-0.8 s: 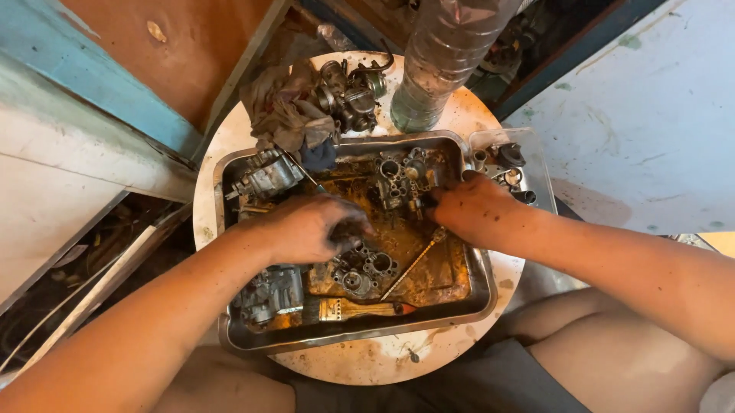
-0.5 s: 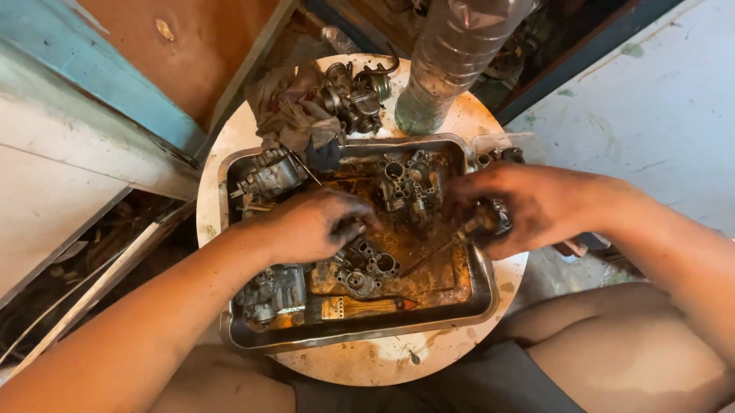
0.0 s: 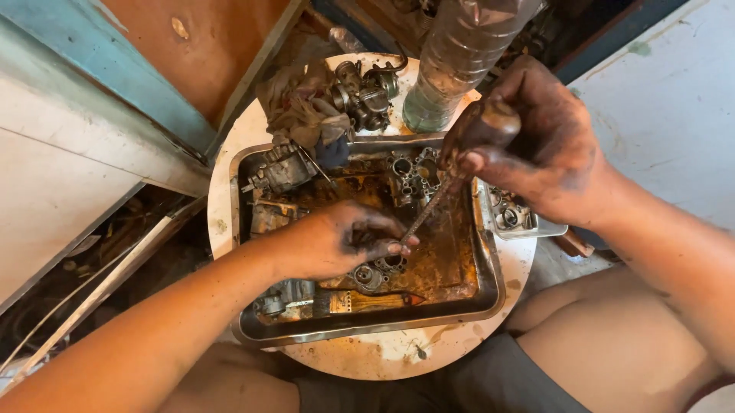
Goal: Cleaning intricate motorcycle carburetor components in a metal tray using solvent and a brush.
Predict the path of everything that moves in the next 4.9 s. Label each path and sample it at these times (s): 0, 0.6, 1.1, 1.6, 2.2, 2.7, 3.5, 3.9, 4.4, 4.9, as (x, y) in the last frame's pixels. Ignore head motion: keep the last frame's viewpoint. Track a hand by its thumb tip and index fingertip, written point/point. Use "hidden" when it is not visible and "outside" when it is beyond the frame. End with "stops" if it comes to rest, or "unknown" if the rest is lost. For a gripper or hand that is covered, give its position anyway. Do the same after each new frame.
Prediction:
wooden-handled screwdriver: (456, 176) (408, 185) (404, 189) (403, 199) (403, 206) (404, 217) (394, 254) (387, 238) (370, 231) (365, 226)
left hand: (394, 254)/(406, 245) (376, 256)/(395, 241) (377, 253)/(395, 242) (374, 255)/(397, 237) (377, 254)/(397, 243) (375, 260)/(395, 244) (328, 275)/(386, 229) (326, 266)/(385, 227) (320, 274)/(381, 226) (328, 267)/(374, 238)
right hand: (467, 161)/(495, 121) (424, 194)/(390, 144) (417, 212)/(384, 154) (410, 226)/(384, 161) (415, 235)/(387, 166) (413, 252)/(384, 182) (427, 308)/(386, 273) (408, 284)/(389, 253) (391, 270)/(359, 241) (413, 229)/(368, 238)

